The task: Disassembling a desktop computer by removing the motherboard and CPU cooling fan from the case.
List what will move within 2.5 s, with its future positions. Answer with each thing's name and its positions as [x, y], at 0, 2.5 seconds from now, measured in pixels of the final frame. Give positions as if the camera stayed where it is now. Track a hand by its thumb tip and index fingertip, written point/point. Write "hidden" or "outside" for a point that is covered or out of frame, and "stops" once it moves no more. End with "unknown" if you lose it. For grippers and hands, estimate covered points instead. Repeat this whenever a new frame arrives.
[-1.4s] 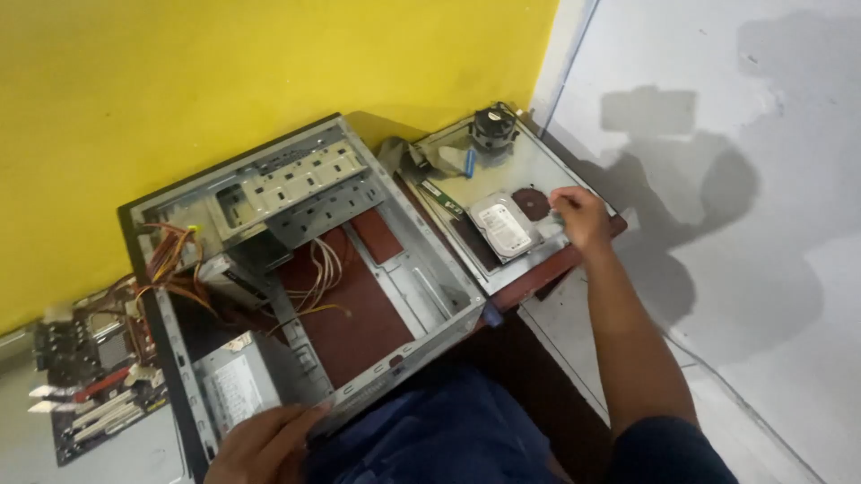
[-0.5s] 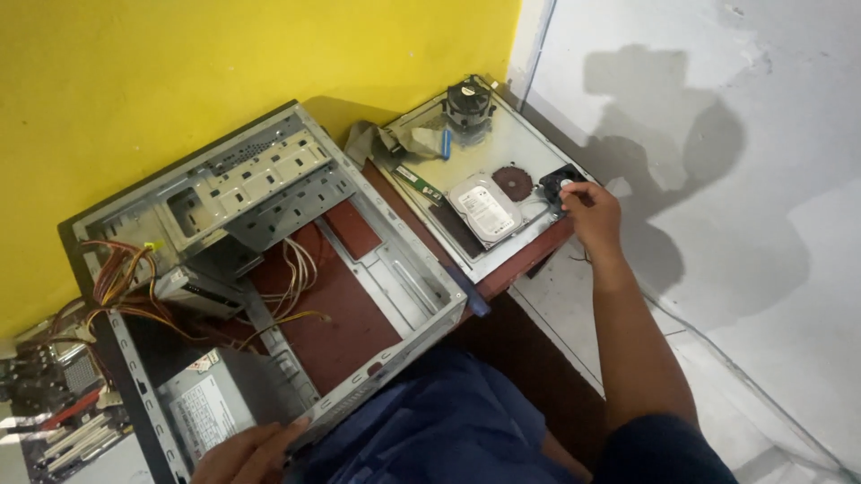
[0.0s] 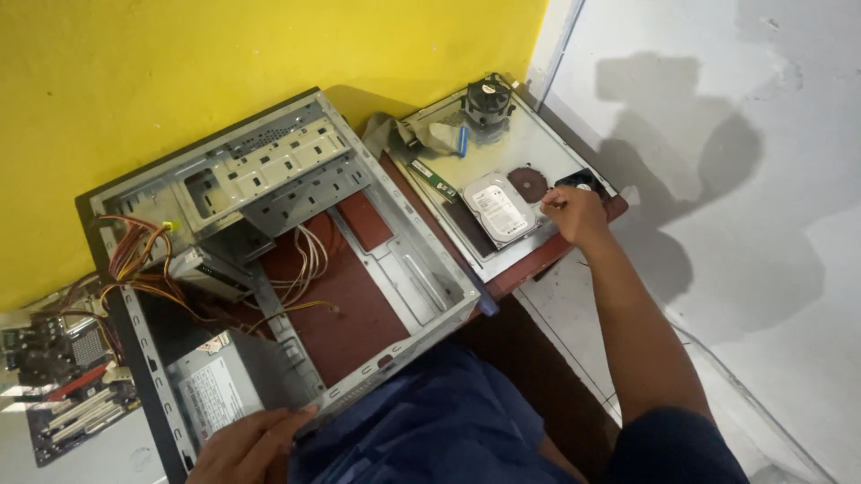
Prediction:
left hand: [282, 449]/[309, 417] [273, 469]/[280, 431]
right hand: [543, 208]/[543, 202] [515, 206]/[532, 198]

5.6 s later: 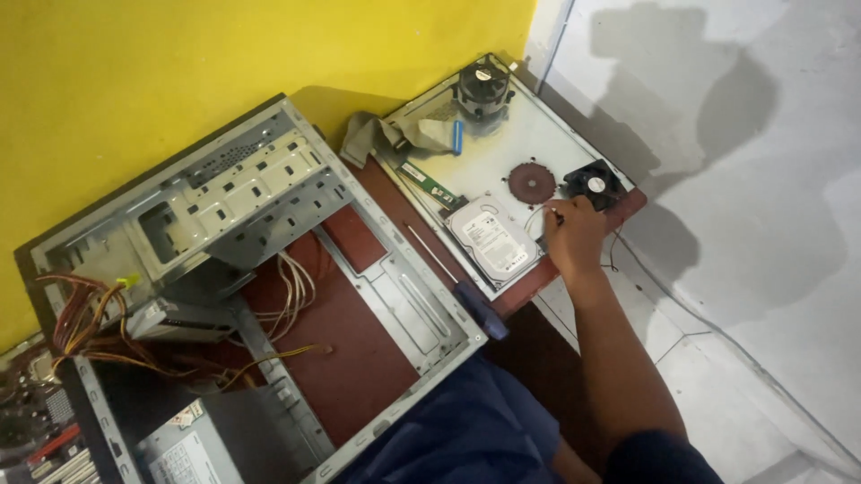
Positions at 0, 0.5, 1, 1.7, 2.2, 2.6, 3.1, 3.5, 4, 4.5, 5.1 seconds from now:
silver hard drive: [492, 239] [492, 239] [492, 239] [492, 239] [492, 239] [489, 235] [495, 234] [394, 210] [341, 207] [330, 215] [302, 203]
right hand: [545, 209]/[545, 204] [577, 214]/[579, 211] [544, 251]/[546, 243] [464, 472]/[455, 403] outside [483, 267]/[531, 225] [499, 244]/[529, 225] [432, 254]/[444, 204] [349, 215]/[355, 176] [344, 223]/[349, 195] [300, 197]/[324, 199]

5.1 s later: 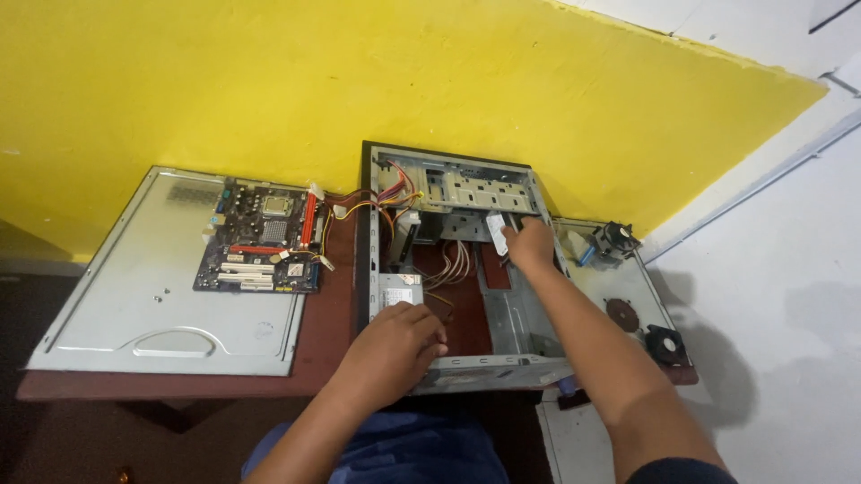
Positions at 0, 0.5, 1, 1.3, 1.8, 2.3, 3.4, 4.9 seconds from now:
silver hard drive: [500, 234] [502, 231] [517, 235] [521, 230] [525, 231] [522, 238] [522, 226] [528, 227]
left hand: [441, 349]/[438, 344] [436, 356]/[443, 348] [505, 190]/[502, 190] [512, 181]/[508, 177] [513, 183]/[509, 183] [513, 182]/[511, 181] [516, 187]/[511, 184] [523, 174]/[520, 167]
right hand: [507, 230]/[516, 240] [509, 240]/[528, 245] [511, 257]/[527, 270] [511, 257]/[525, 277] [518, 261]/[535, 278] [518, 272]/[540, 291] [517, 240]/[534, 258] [565, 209]/[569, 201]

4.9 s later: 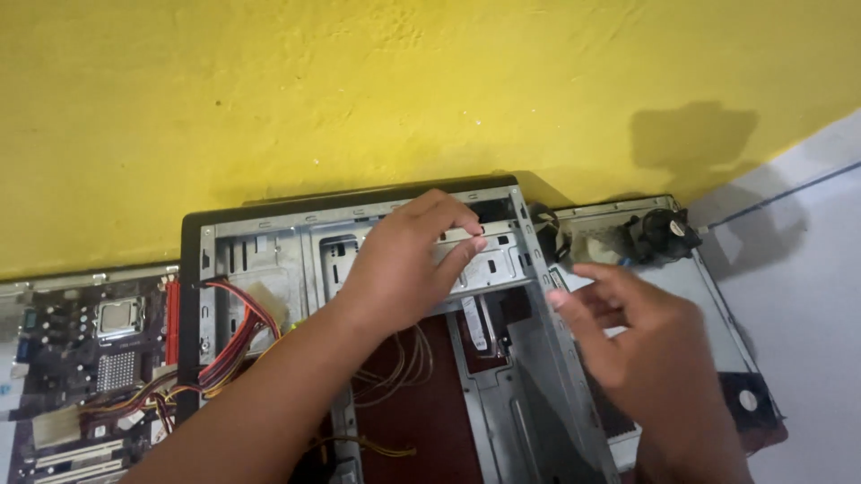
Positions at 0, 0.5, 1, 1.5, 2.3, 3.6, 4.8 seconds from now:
blue-handled screwdriver: hidden hidden [568, 406] [750, 393] [673, 374] [733, 282] [592, 219]
left hand: [476, 248]/[469, 237] [496, 284]/[510, 271] [504, 291]/[525, 268] [485, 234]/[495, 238] [485, 236]/[501, 246] [491, 293]/[498, 208] [480, 287]/[498, 228]
right hand: [556, 314]/[568, 285] [637, 377]/[640, 359] [570, 438]/[580, 425] [763, 447]/[831, 426] [707, 430]/[775, 431] [790, 308]/outside [605, 212]/[687, 104]

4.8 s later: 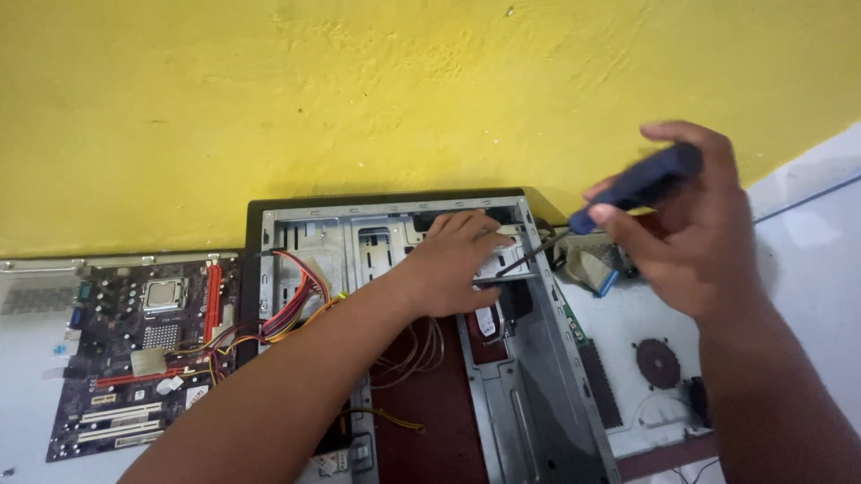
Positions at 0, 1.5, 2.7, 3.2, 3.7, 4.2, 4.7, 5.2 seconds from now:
blue-handled screwdriver: [589, 218] [560, 197] [558, 194] [560, 197] [552, 194] [746, 155] outside outside
left hand: [492, 292]/[507, 242] [512, 265]/[518, 255] [519, 257]/[530, 242] [498, 265]/[539, 233] [502, 256]/[534, 239] [507, 273]/[517, 249] [509, 335]/[525, 242] outside
right hand: [599, 215]/[651, 136] [554, 121]/[599, 135] [529, 176]/[574, 116] [563, 177]/[594, 140] [585, 110]/[628, 130] outside outside outside

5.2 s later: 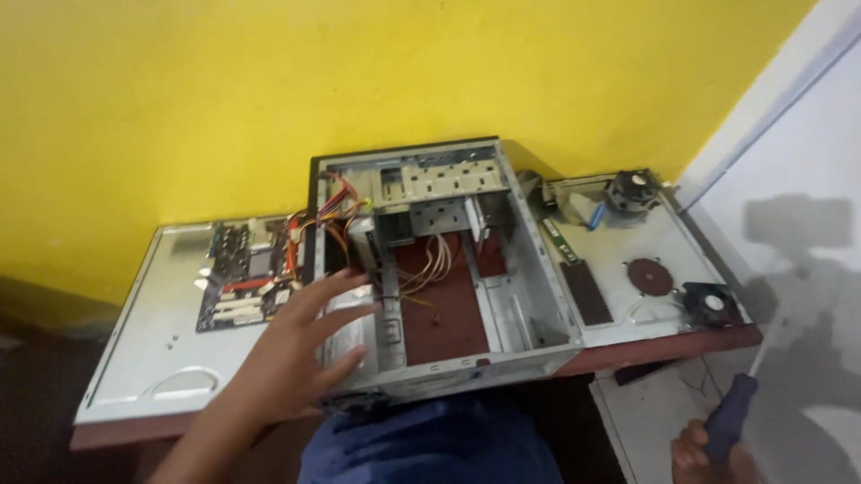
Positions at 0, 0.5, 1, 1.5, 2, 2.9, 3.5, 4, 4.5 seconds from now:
blue-handled screwdriver: [741, 386] [662, 328] [628, 314] [626, 314] [625, 315] [624, 314] [627, 317] [634, 312] [642, 299]
open desktop computer case: [433, 265] [441, 269] [431, 263] [432, 262] [432, 258] [436, 257] [440, 257] [448, 258] [478, 251]
left hand: [360, 352]/[371, 305] [318, 403]/[295, 344] [326, 368]/[299, 317] [331, 363]/[301, 311] [327, 363]/[295, 310] [327, 365]/[309, 308] [327, 361]/[308, 305] [324, 360]/[307, 304] [262, 305]/[251, 280]
right hand: [742, 445]/[718, 398] [624, 353]/[616, 348] [571, 338]/[582, 351] [570, 328]/[576, 344] [576, 328]/[578, 339] [574, 328]/[573, 331] [579, 328]/[582, 321] [593, 322]/[591, 317] [610, 309]/[608, 304]

